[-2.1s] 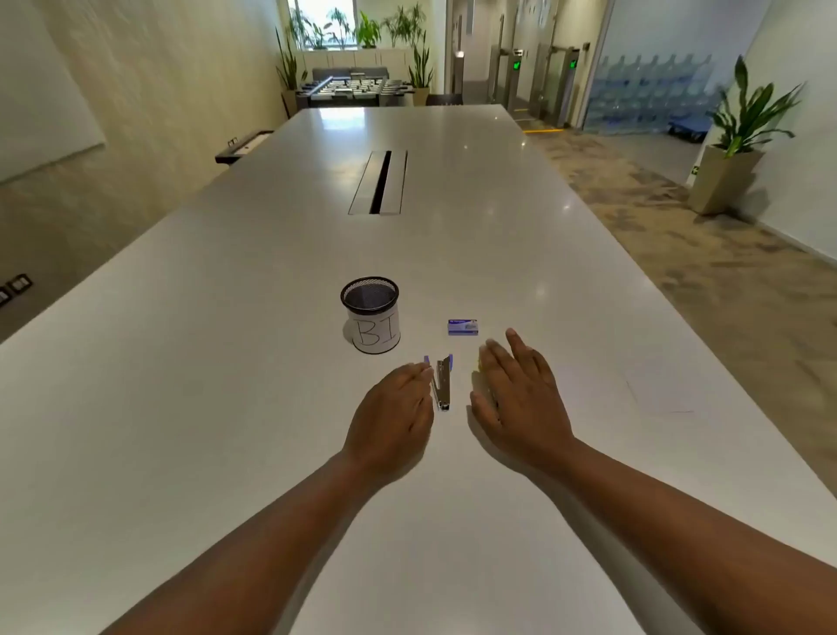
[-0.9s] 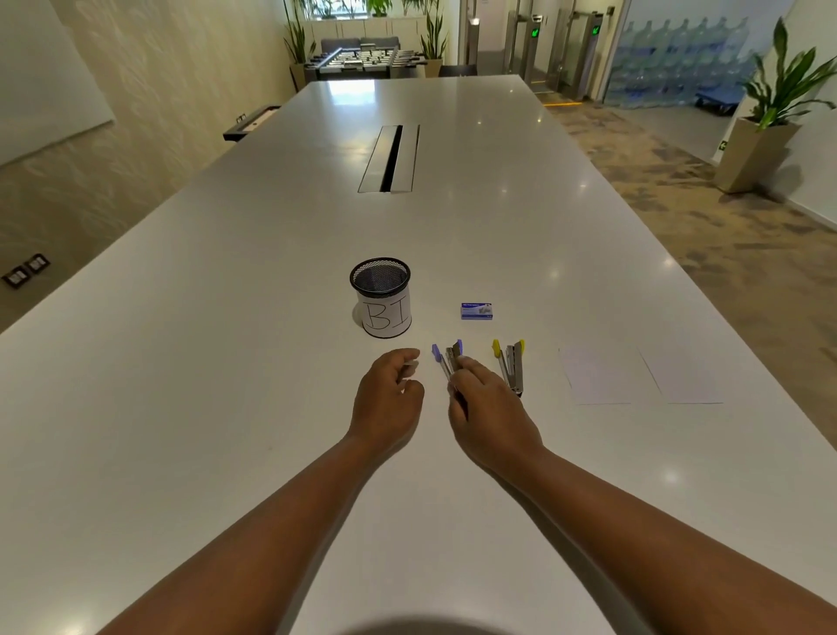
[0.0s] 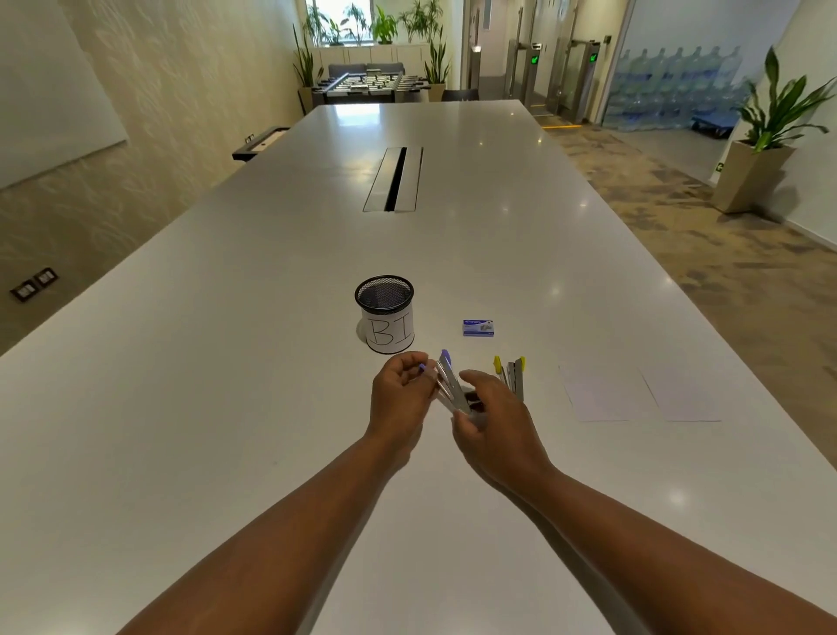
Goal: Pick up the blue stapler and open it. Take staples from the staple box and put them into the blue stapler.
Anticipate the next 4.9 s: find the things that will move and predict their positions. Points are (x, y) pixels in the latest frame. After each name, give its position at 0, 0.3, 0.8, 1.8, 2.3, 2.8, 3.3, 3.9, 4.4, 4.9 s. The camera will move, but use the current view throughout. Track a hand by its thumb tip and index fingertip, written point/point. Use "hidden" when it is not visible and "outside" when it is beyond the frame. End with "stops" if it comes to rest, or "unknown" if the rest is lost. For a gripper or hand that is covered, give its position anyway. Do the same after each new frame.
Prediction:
blue stapler: (447, 384) (456, 390) (460, 392) (466, 401) (475, 420) (470, 424) stops
left hand: (431, 372)/(430, 360) (442, 379)/(447, 367) (444, 379)/(464, 387) (440, 372)/(439, 358) (445, 374)/(459, 360) (447, 377)/(457, 361) (445, 379)/(459, 360) (450, 379)/(460, 363) (450, 378)/(461, 370) (440, 370)/(445, 341)
right hand: (456, 409)/(458, 373) (448, 398)/(467, 354) (456, 392)/(457, 373) (480, 415)/(488, 420) (479, 437)/(484, 454) (473, 406)/(480, 414) (458, 402)/(463, 378) (459, 402)/(466, 384) (464, 401)/(461, 386) (483, 343)/(486, 337)

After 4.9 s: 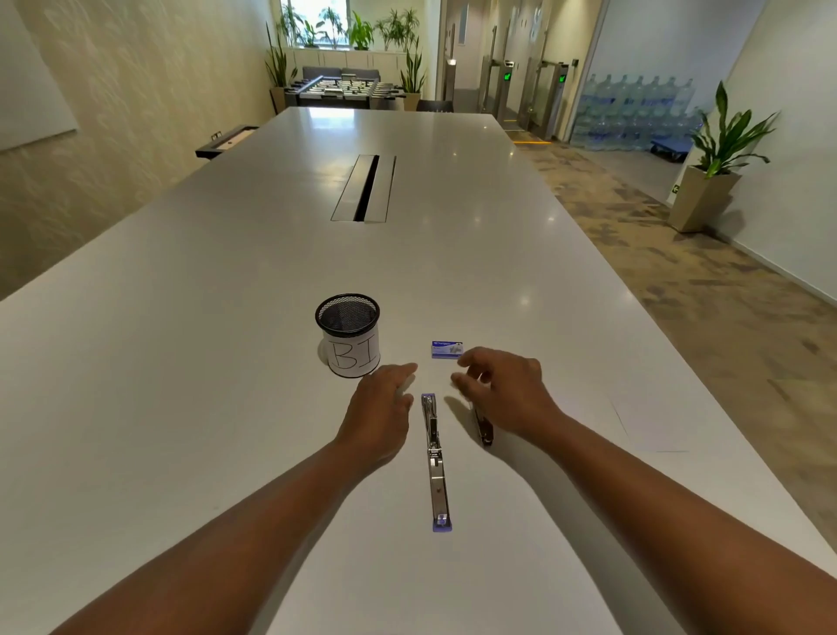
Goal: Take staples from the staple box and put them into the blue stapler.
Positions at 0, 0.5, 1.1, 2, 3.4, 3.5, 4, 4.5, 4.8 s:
left hand: (406, 396)/(412, 365) (433, 352)/(432, 329) (445, 354)/(443, 342) stops
right hand: (452, 370)/(455, 362) (471, 351)/(466, 345) (459, 359)/(457, 340) (472, 344)/(465, 343) (466, 347)/(471, 355) (468, 348)/(472, 354) (466, 349)/(461, 349) stops

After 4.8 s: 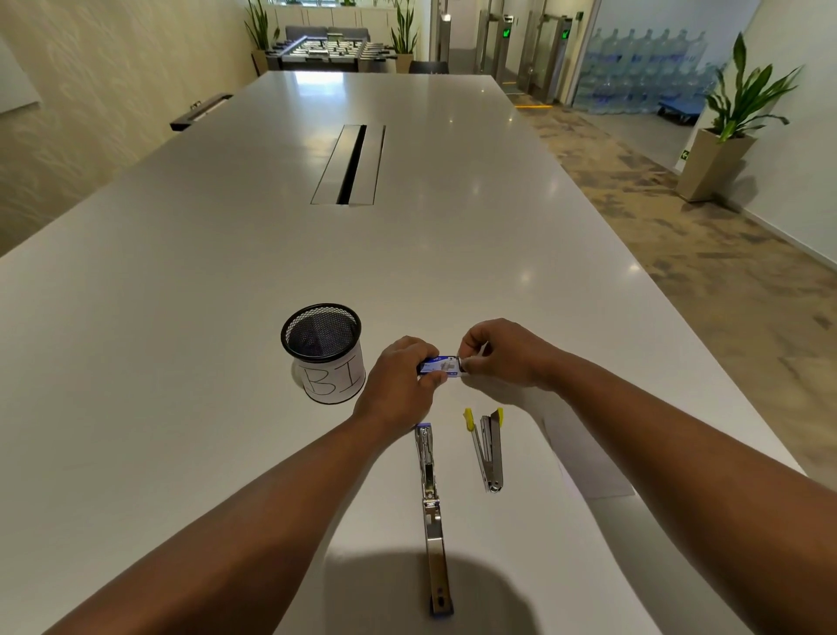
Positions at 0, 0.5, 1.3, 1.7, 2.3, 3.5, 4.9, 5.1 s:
strip of staples: hidden hidden (466, 356) (458, 383) (460, 401) (460, 401) (452, 384) (444, 388)
left hand: (442, 369)/(439, 355) (441, 370)/(438, 356) (441, 370)/(438, 356) (442, 371)/(438, 356) (440, 371)/(439, 358) (445, 371)/(442, 355) (445, 379)/(452, 369) (434, 395)/(443, 384)
right hand: (463, 364)/(466, 364) (469, 350)/(465, 359) (465, 348)/(458, 346) (468, 382)/(459, 382) (476, 357)/(473, 364) (469, 367)/(465, 369) (460, 384)/(460, 384) (451, 392)/(451, 387)

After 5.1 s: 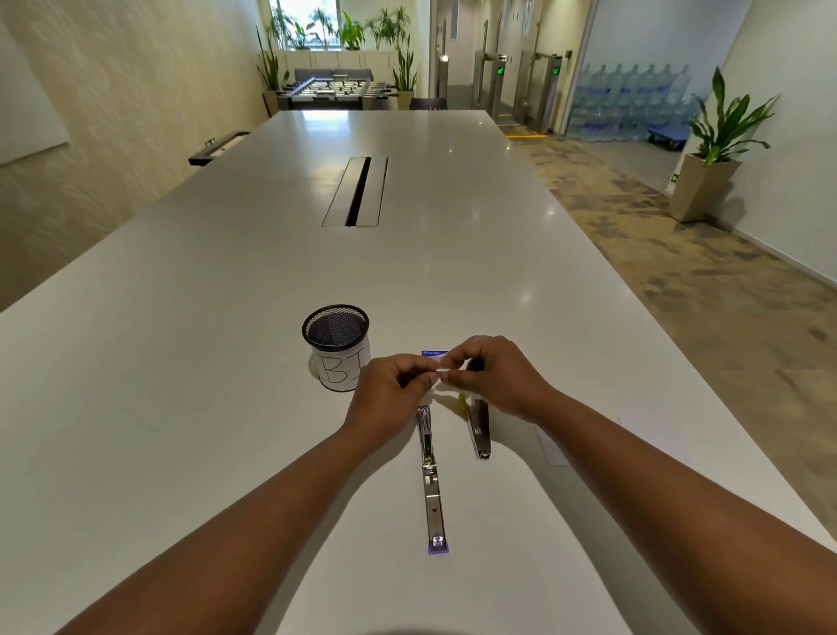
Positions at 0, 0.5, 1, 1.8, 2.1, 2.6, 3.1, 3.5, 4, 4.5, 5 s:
strip of staples: (439, 372) (409, 404) (417, 426) (418, 421) (420, 427) (422, 413) (424, 422) (425, 425) (427, 434) (425, 431) hidden
left hand: (431, 378)/(439, 367) (404, 404)/(408, 393) (413, 428)/(421, 427) (413, 420)/(415, 421) (416, 430)/(418, 422) (418, 415)/(426, 404) (419, 419)/(429, 413) (422, 417)/(433, 412) (424, 431)/(432, 422) (423, 445)/(424, 410) (413, 420)/(419, 415)
right hand: (446, 375)/(445, 371) (430, 439)/(431, 422) (420, 455)/(423, 452) (420, 457)/(425, 462) stops

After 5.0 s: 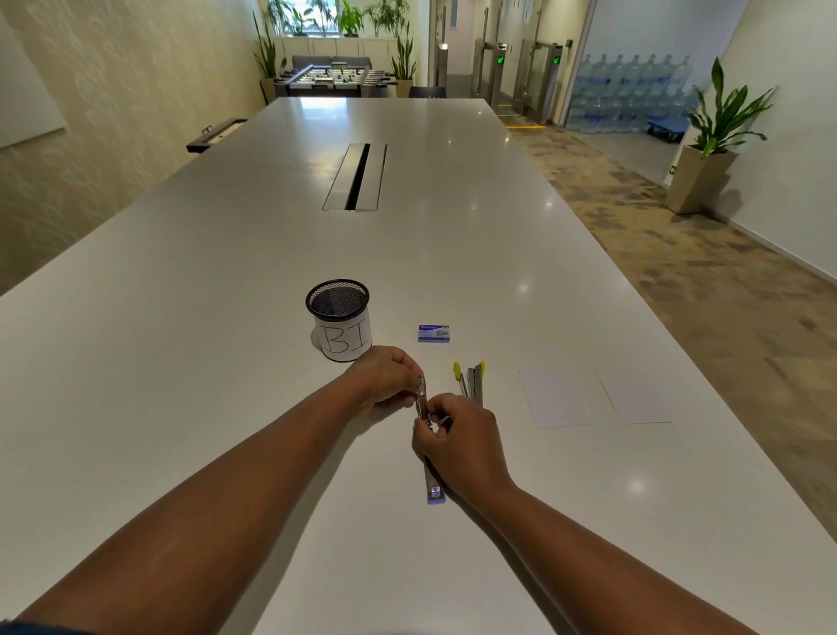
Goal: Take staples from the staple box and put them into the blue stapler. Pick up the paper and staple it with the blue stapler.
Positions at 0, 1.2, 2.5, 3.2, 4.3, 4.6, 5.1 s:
blue stapler: (429, 439) (426, 430) (426, 404) (422, 414) (415, 421) (429, 419) (610, 400)
left hand: (410, 387)/(416, 382) (417, 386)/(420, 378) (420, 393)/(420, 368) (408, 351)/(428, 393) (397, 361)/(418, 400) (411, 360)/(433, 391) (551, 401)/(533, 354)
right hand: (419, 418)/(424, 418) (408, 429)/(426, 403) (426, 426)/(435, 406) (407, 429)/(409, 403) (402, 435)/(411, 425) (432, 435)/(431, 426) (589, 409)/(601, 413)

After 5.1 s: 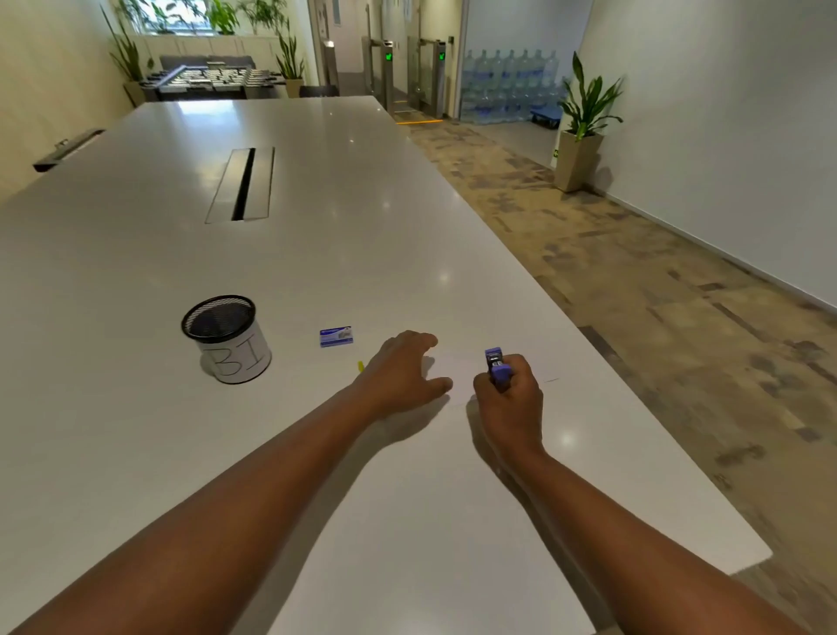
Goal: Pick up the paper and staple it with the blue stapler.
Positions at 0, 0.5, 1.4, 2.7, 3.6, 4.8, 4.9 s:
blue stapler: (498, 371) (513, 364) (420, 324) (408, 292) (378, 346) (389, 321) (395, 315)
pale pink square paper: (454, 376) (463, 373) (346, 329) (345, 354) (346, 364) (344, 347) (346, 348)
left hand: (450, 382)/(431, 340) (461, 395)/(440, 356) (342, 323)/(312, 289) (327, 321)/(336, 319) (329, 323)/(328, 340) (331, 331)/(334, 300) (335, 331)/(327, 301)
right hand: (483, 382)/(492, 384) (493, 369)/(496, 382) (386, 335)/(387, 344) (363, 297)/(370, 294) (354, 349)/(362, 347) (362, 325)/(347, 320) (366, 314)/(355, 314)

